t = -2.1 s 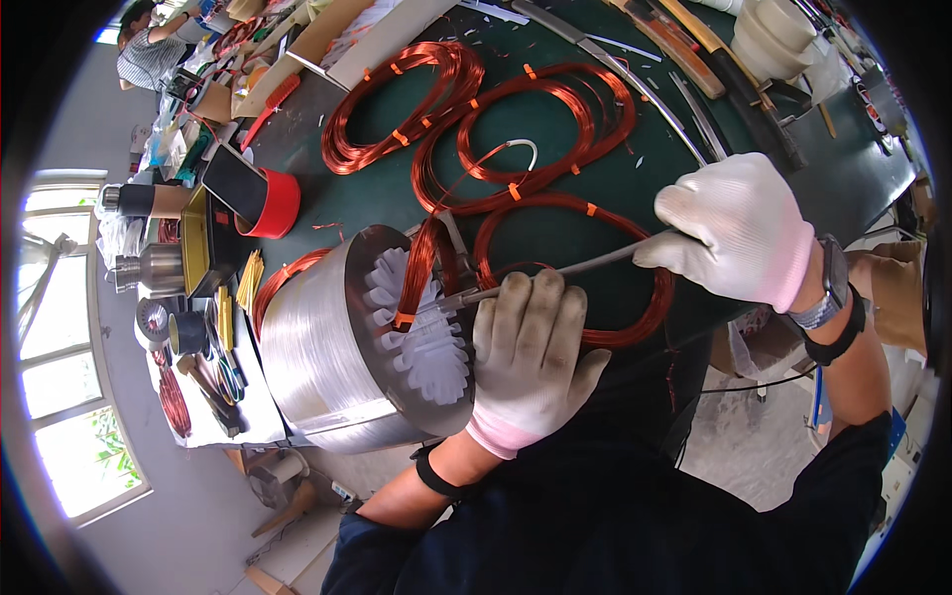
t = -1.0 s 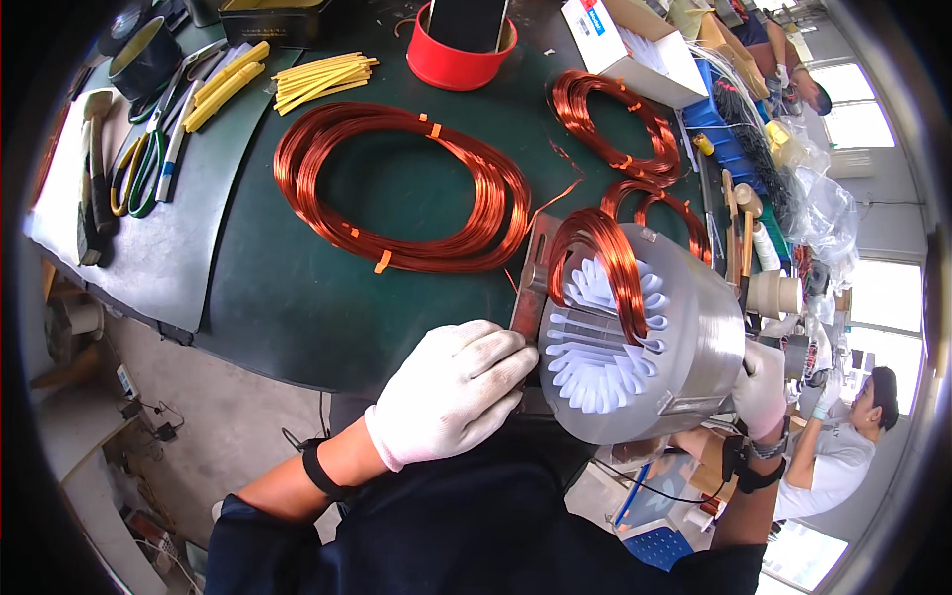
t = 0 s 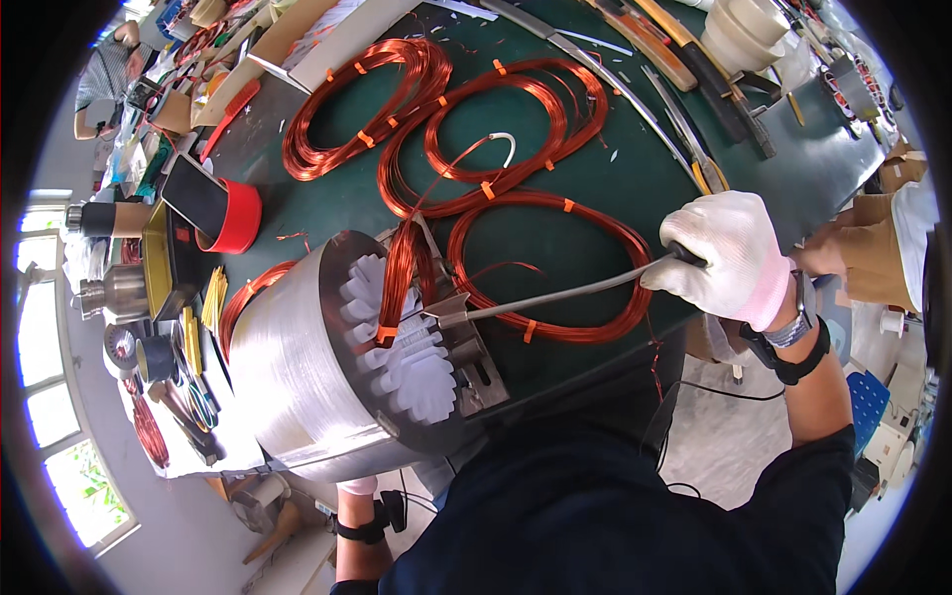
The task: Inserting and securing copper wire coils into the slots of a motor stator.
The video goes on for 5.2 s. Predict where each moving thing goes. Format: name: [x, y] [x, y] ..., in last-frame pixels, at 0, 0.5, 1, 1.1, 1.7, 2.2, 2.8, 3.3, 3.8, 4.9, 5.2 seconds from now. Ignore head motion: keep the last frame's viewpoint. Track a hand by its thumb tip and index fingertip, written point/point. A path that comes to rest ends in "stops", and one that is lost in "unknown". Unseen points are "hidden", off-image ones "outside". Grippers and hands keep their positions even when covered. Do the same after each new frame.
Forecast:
metal rod pressing tool with dark handle: [573, 292] [566, 289] [536, 274] [504, 285] [600, 241] [667, 236] [471, 288] [468, 290] [666, 230] [713, 194] outside
yellow slot wedge strip: hidden hidden hidden hidden hidden [247, 390] [293, 381] [296, 380] [312, 371] stops
left hand: [360, 414]/[343, 393] [372, 436]/[350, 415] [374, 431]/[351, 410] [381, 413]/[354, 392] [218, 307]/[214, 307] [271, 381]/[272, 372] [322, 376]/[326, 365] [321, 370]/[327, 359] [330, 357]/[337, 345] [332, 349]/[347, 357] [328, 352]/[345, 356]
right hand: [646, 284]/[695, 256] [637, 284]/[687, 256] [610, 265]/[670, 229] [570, 268]/[630, 227] [599, 254]/[635, 237] [638, 257]/[645, 240] [631, 255]/[631, 233] [631, 258]/[629, 232] [638, 246]/[647, 228] [733, 203]/[756, 207] [700, 166]/[694, 148]

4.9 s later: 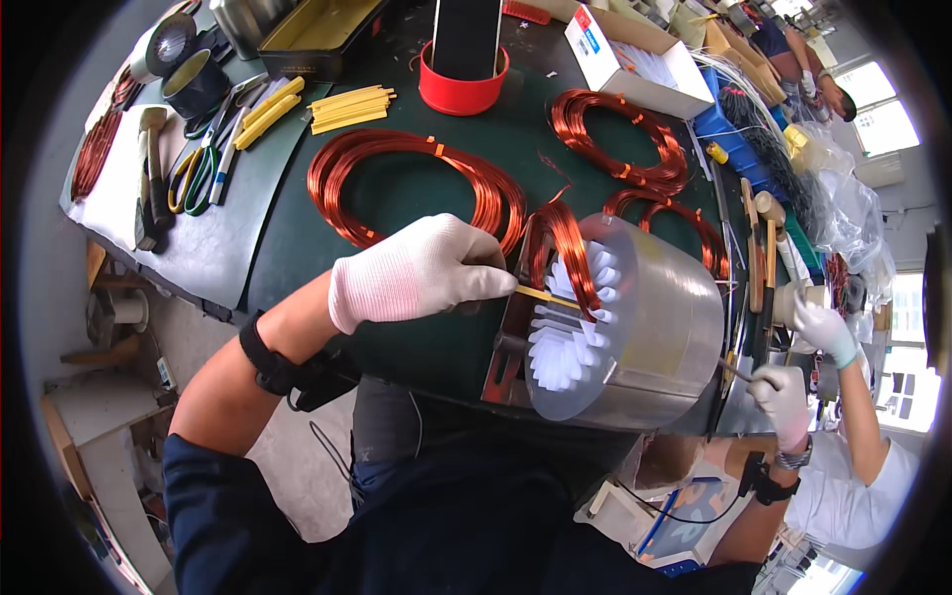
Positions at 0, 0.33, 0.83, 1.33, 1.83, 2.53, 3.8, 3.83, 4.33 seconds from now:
metal rod pressing tool with dark handle: [739, 373] [853, 298] [780, 169] [821, 329] [747, 357] [744, 367] stops
yellow slot wedge strip: [546, 297] [545, 297] [567, 305] [584, 309] [584, 309] hidden hidden hidden hidden
copper wire coil: hidden hidden hidden hidden hidden [631, 342] [661, 398] [661, 397] [617, 397]
orange tape tie: hidden hidden hidden hidden hidden [614, 379] [675, 433] [675, 433] [646, 430]
left hand: [513, 282]/[491, 294] [506, 281]/[488, 292] [555, 302]/[512, 307] [403, 316]/[397, 308] [380, 343]/[387, 337] [350, 299]/[357, 288] [658, 456]/[634, 449] [658, 456]/[634, 450] [598, 436]/[585, 419]
right hand: [747, 384]/[752, 394] [785, 361]/[774, 351] [718, 278]/[735, 263] [783, 360]/[776, 360] [733, 393]/[747, 388] [609, 424]/[639, 391] [731, 413]/[723, 400] [722, 417]/[720, 405] [673, 409]/[677, 396]

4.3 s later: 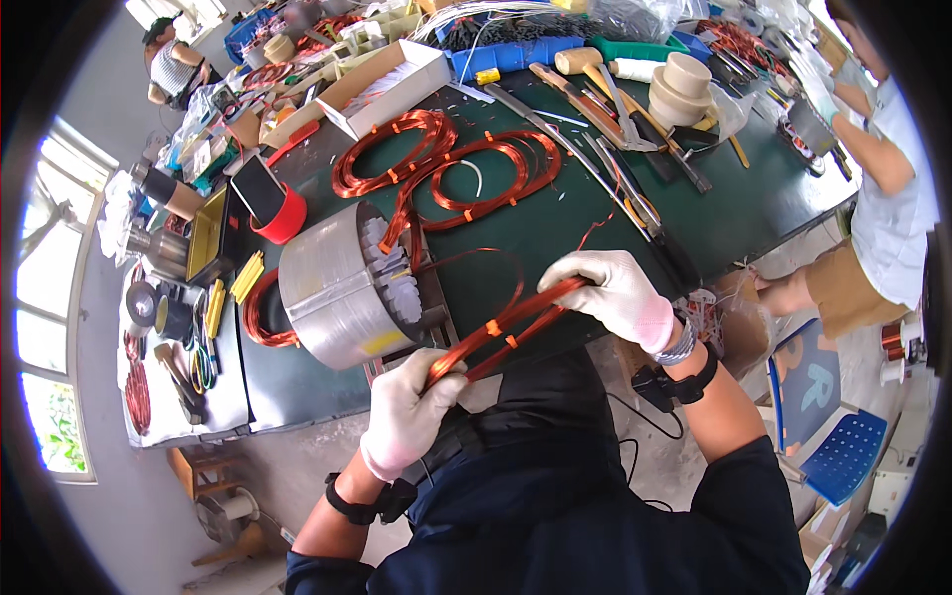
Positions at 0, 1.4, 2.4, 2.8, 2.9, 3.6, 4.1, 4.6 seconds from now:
copper wire coil: [503, 330] [513, 330] [506, 350] [495, 309] [509, 324] [485, 303] [508, 312] [442, 290]
orange tape tie: [512, 341] hidden hidden hidden hidden hidden hidden [740, 326]
left hand: [462, 373]/[454, 365] [463, 352]/[461, 376] [425, 362]/[451, 370] [419, 361]/[445, 375] [453, 380]/[467, 383] [396, 338]/[415, 364] [455, 372]/[463, 384] [306, 338]/[347, 345]
right hand: [551, 302]/[543, 288] [539, 278]/[567, 297] [473, 364]/[431, 341] [487, 374]/[480, 334] [506, 364]/[496, 338] [515, 355]/[503, 348] [515, 310]/[513, 310] [744, 309]/[747, 308]

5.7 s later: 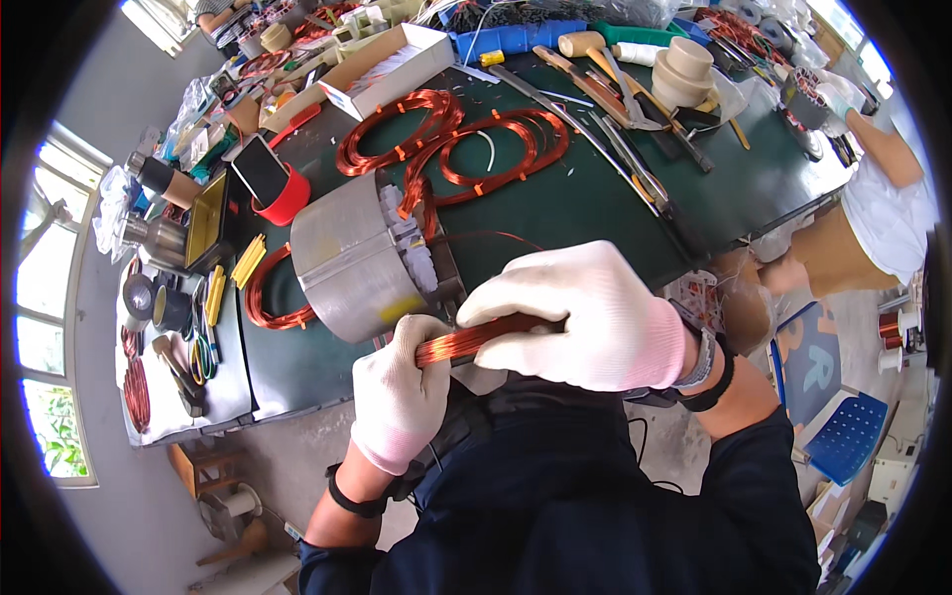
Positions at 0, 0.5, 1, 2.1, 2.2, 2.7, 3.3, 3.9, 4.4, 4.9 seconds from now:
copper wire coil: [498, 336] [518, 295] [531, 333] [537, 219] [524, 221] [517, 230] [511, 226] [507, 247] [491, 226] [462, 241]
left hand: [442, 351]/[440, 331] [439, 335]/[440, 319] [441, 335]/[465, 331] unknown
right hand: [490, 354]/[473, 323] [484, 371]/[477, 342] [497, 399]/[505, 389] [503, 268]/[494, 176] [498, 269]/[482, 182] [486, 259]/[457, 215] [467, 235]/[452, 234] [470, 267]/[453, 257] [469, 259]/[434, 225] [470, 278]/[460, 253]

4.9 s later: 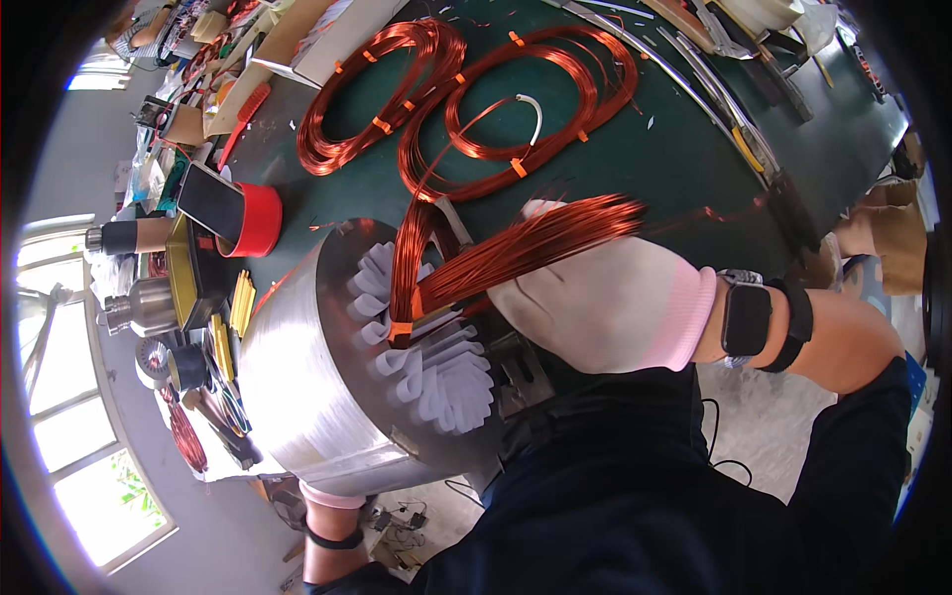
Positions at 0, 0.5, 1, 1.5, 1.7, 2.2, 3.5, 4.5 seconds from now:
copper wire coil: [513, 260] [470, 272] [470, 251] [465, 250] [471, 253] [456, 247] [469, 262] [452, 239]
right hand: [535, 318]/[514, 282] [511, 271]/[487, 225] [511, 291]/[501, 228] [494, 300]/[476, 218] [526, 274]/[499, 246] [486, 298]/[465, 258] [368, 177]/[386, 193] [424, 174]/[410, 171]

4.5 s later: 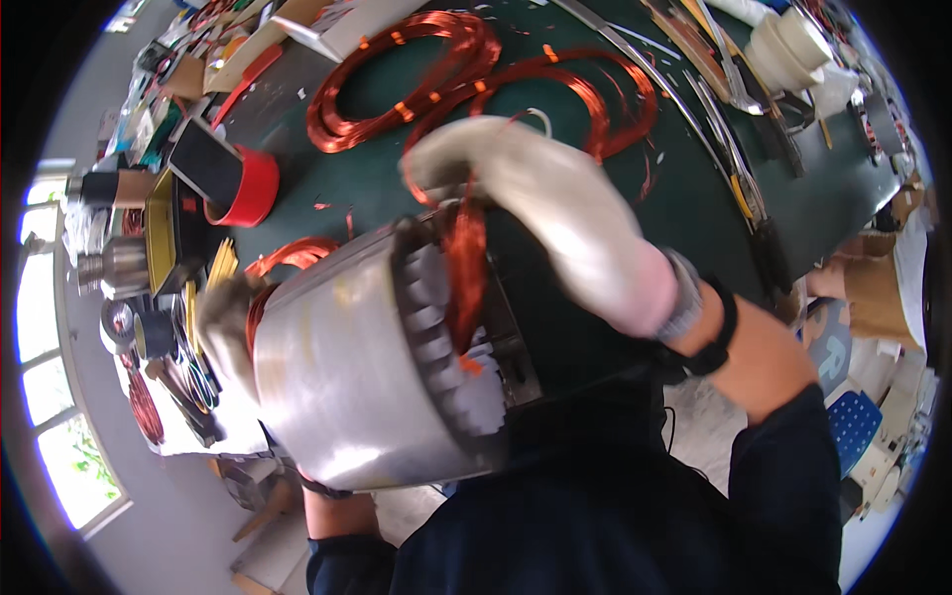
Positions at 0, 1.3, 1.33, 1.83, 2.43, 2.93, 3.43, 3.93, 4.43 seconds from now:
left hand: [195, 374]/[202, 308] [408, 368]/[379, 330] [408, 367]/[380, 329] [408, 363]/[384, 326] [404, 369]/[375, 330] [395, 374]/[390, 338] [367, 400]/[355, 365] [378, 390]/[351, 363] [372, 371]/[350, 352]
right hand: [462, 184]/[444, 176] [605, 345]/[575, 310] [606, 341]/[576, 307] [648, 290]/[611, 265] [535, 331]/[521, 257] [503, 361]/[483, 275] [501, 353]/[467, 297] [492, 361]/[467, 299] [487, 356]/[463, 291]

